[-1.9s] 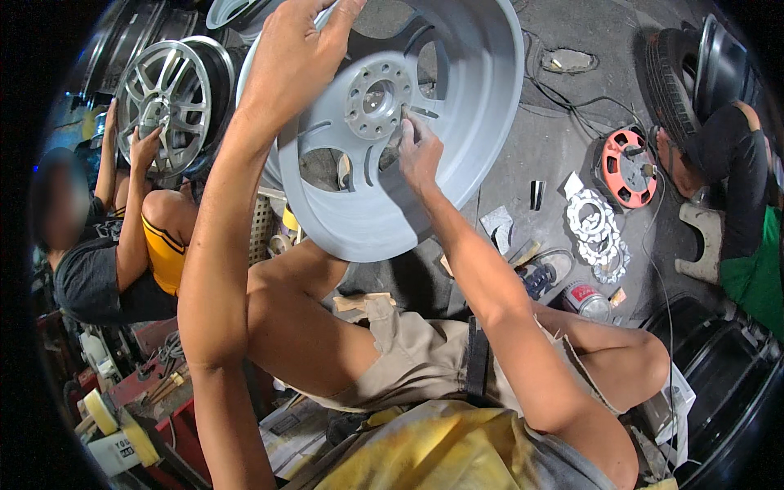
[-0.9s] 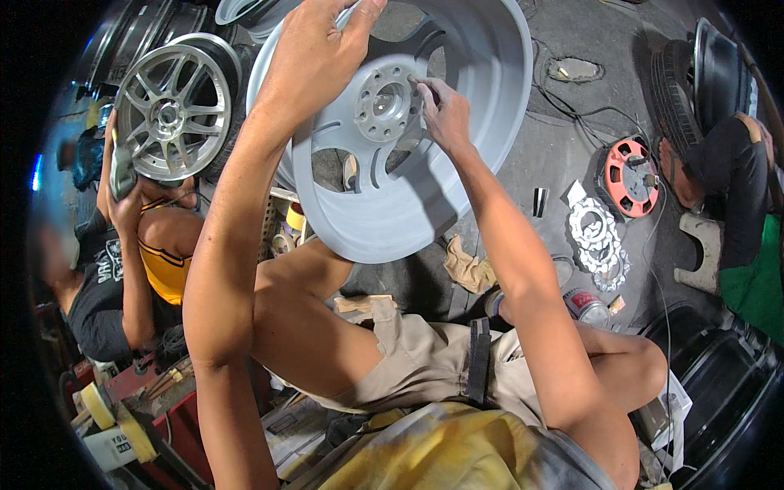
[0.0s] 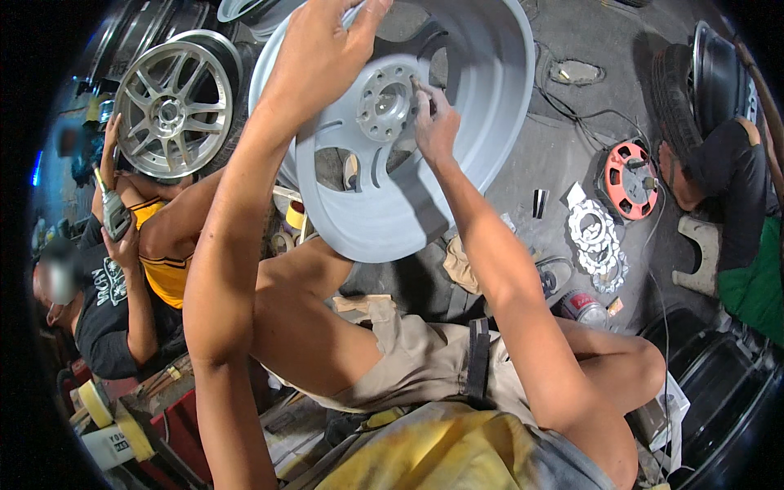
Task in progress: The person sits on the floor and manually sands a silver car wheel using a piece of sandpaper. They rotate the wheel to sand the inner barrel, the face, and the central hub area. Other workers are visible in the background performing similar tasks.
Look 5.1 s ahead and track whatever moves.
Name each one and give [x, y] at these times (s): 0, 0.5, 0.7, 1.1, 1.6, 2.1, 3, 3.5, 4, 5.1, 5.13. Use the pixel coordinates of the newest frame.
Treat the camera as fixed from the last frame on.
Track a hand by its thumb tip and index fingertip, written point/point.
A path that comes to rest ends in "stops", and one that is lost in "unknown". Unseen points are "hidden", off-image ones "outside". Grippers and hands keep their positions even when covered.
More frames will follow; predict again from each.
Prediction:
small rolled sandpaper piece: [416, 83] [413, 68] [418, 68] [431, 91] [387, 77] [380, 75] [382, 128] [372, 112] [371, 112] [369, 116] [383, 112]
right hand: [422, 95]/[421, 88] [428, 85]/[424, 82] [416, 80]/[420, 74] [440, 90]/[438, 97] [398, 85]/[402, 78] [393, 85]/[387, 77] [392, 130]/[397, 135] [380, 124]/[381, 116] [386, 125]/[383, 111] [379, 117]/[386, 128] [389, 113]/[394, 125]

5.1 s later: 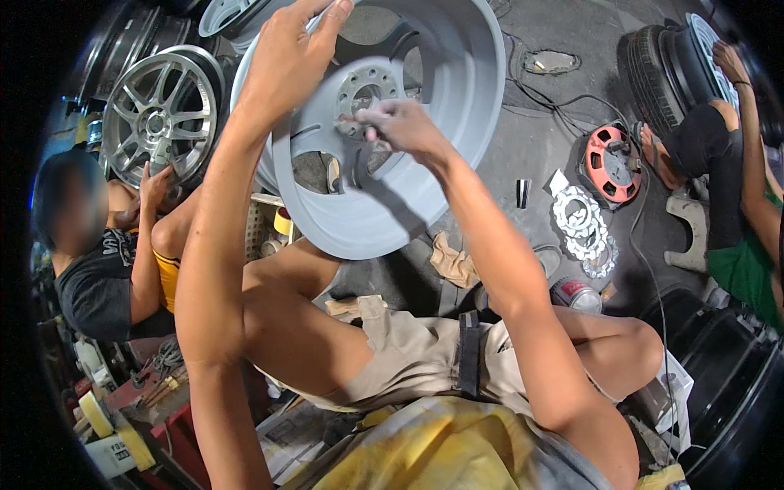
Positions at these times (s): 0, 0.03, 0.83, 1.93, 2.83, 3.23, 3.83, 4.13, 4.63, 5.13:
grey primed car wheel: [371, 111] [370, 113] [371, 112] [369, 110] [367, 109] [365, 111] [368, 107] [372, 107] [371, 105] [381, 95]
small rolled sandpaper piece: [348, 118] [361, 112] [388, 70] [370, 125] [358, 81] [396, 73] [402, 103] [396, 110] [536, 138] hidden
right hand: [358, 118]/[365, 128] [367, 113]/[373, 125] [397, 81]/[397, 77] [379, 138]/[377, 130] [365, 83]/[374, 83] [399, 86]/[405, 88] [410, 102]/[416, 109] [396, 111]/[404, 113] [538, 138]/[548, 141] [448, 267]/[451, 254]

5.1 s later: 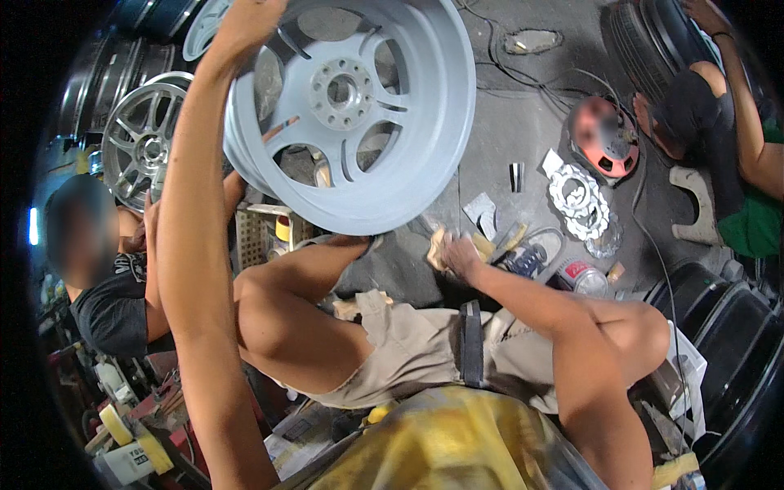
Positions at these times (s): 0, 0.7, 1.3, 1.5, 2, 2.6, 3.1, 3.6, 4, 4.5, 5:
grey primed car wheel: [348, 100] [341, 113] [336, 125] [336, 118] [336, 112] [335, 111] [335, 104] [350, 109] [342, 107] [342, 109] hidden
crumpled tan rag: [441, 250] [380, 44] [420, 60] [416, 80] [363, 214] [410, 185] [455, 3] [567, 125] [547, 124] stops
purple and white sandpaper sheet: [488, 223] [488, 223] [488, 223] [488, 223] [488, 223] [488, 223] [488, 223] [488, 223] [498, 214] [329, 245] [275, 229]
left hand: outside/[287, 2] [344, 11]/[338, 1] [335, 21]/[339, 19] [333, 17]/[339, 15] [309, 18]/[312, 13] [292, 14]/[303, 18] [291, 15]/[291, 14] [283, 4]/[280, 3] [273, 9]/[270, 8] [282, 8]/[278, 3] unknown
right hand: [448, 259]/[449, 245] [364, 74]/[362, 66] [447, 95]/[437, 78] [431, 125]/[426, 106] [394, 208]/[384, 199] [404, 193]/[401, 187] [446, 1]/[457, 4] [526, 141]/[536, 133] [491, 210]/[494, 204] [358, 250]/[340, 223] [319, 227]/[291, 203]

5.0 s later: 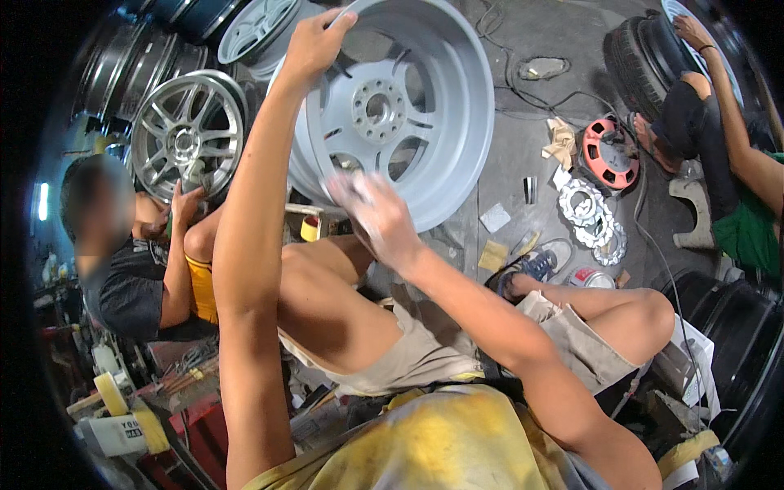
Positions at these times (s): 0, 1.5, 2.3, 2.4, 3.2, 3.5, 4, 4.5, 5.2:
grey primed car wheel: hidden [383, 103] [364, 115] [361, 116] [360, 123] [357, 126] [362, 126] [365, 120] [370, 112]
purple and white sandpaper sheet: [343, 189] outside [345, 206] [407, 205] [443, 174] [334, 204] [450, 134] [401, 192] [332, 157]
right hand: [362, 212]/[343, 183] [381, 31]/[365, 9] [372, 218]/[353, 200] [440, 216]/[420, 201] [465, 175]/[451, 168] [361, 209]/[351, 199] [464, 163]/[456, 154] [416, 193]/[407, 185] [343, 163]/[337, 156]

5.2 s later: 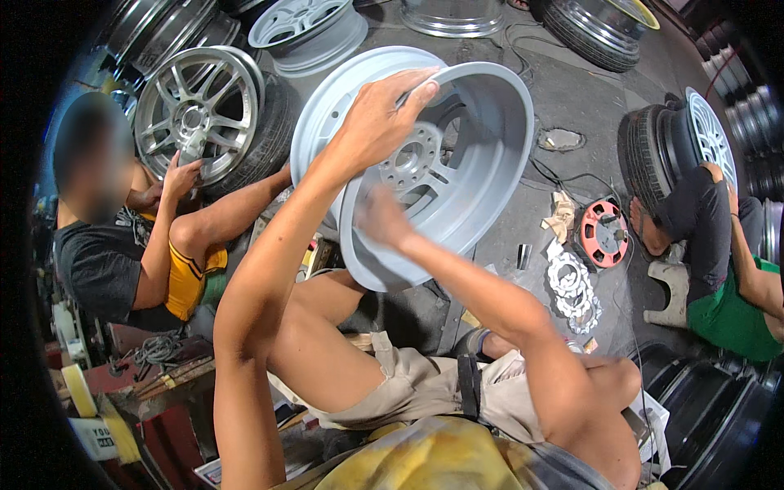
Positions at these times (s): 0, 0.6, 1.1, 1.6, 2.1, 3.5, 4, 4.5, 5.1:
grey primed car wheel: [414, 167] [413, 164] [417, 169] [414, 174] [426, 174] [449, 183] [457, 196] [474, 187] [472, 167]
purple and white sandpaper sheet: [366, 206] [475, 165] [498, 141] [497, 100] [383, 198] [519, 290] [464, 310] [546, 213] [537, 230]
left hand: [433, 89]/[435, 71] [424, 82]/[428, 69] [452, 93]/[455, 76] [435, 93]/[441, 79] [445, 88]/[445, 83] [338, 143]/[340, 147] [373, 202]/[374, 209] [438, 187]/[423, 165] [432, 161]/[421, 151]
right hand: [361, 202]/[356, 193] [472, 153]/[469, 154] [497, 158]/[488, 149] [507, 111]/[511, 105] [372, 199]/[368, 175] [525, 288]/[520, 274] [457, 306]/[471, 305] [549, 199]/[545, 209] [537, 217]/[531, 222]

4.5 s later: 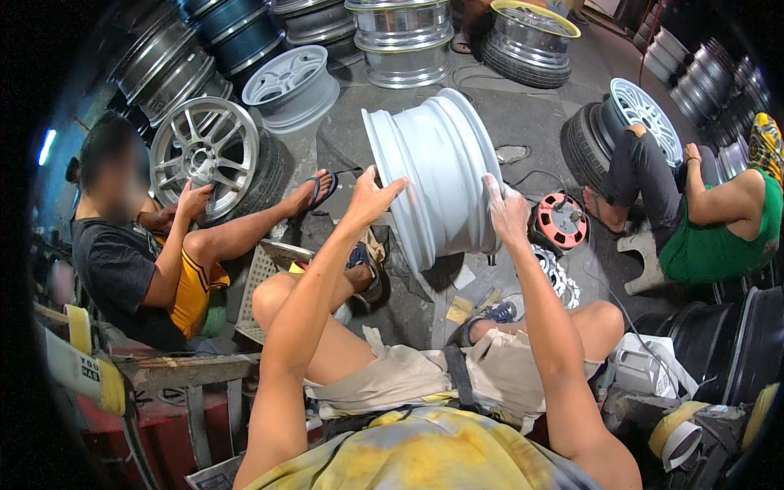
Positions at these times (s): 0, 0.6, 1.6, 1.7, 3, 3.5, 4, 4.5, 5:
grey primed car wheel: [432, 179] [431, 169] [434, 210] [437, 212] [424, 188] [449, 191] [434, 195] [420, 193] [430, 183]
purple and white sandpaper sheet: [492, 191] [493, 213] [508, 235] [514, 229] [415, 147] [460, 115] [416, 125] [393, 139] [396, 209]
left hand: [405, 179]/[394, 170] [399, 163]/[392, 162] [386, 176]/[382, 202] [386, 167]/[385, 195] [383, 137]/[382, 154] [392, 148]/[398, 169] [380, 167]/[395, 190] [349, 195]/[377, 224] [351, 176]/[384, 197]
right hand: [490, 176]/[493, 192] [489, 200]/[488, 211] [499, 227]/[501, 238] [513, 224]/[511, 227] [432, 160]/[428, 151] [446, 118]/[449, 121] [412, 128]/[413, 126] [387, 145]/[385, 138] [393, 214]/[385, 202]

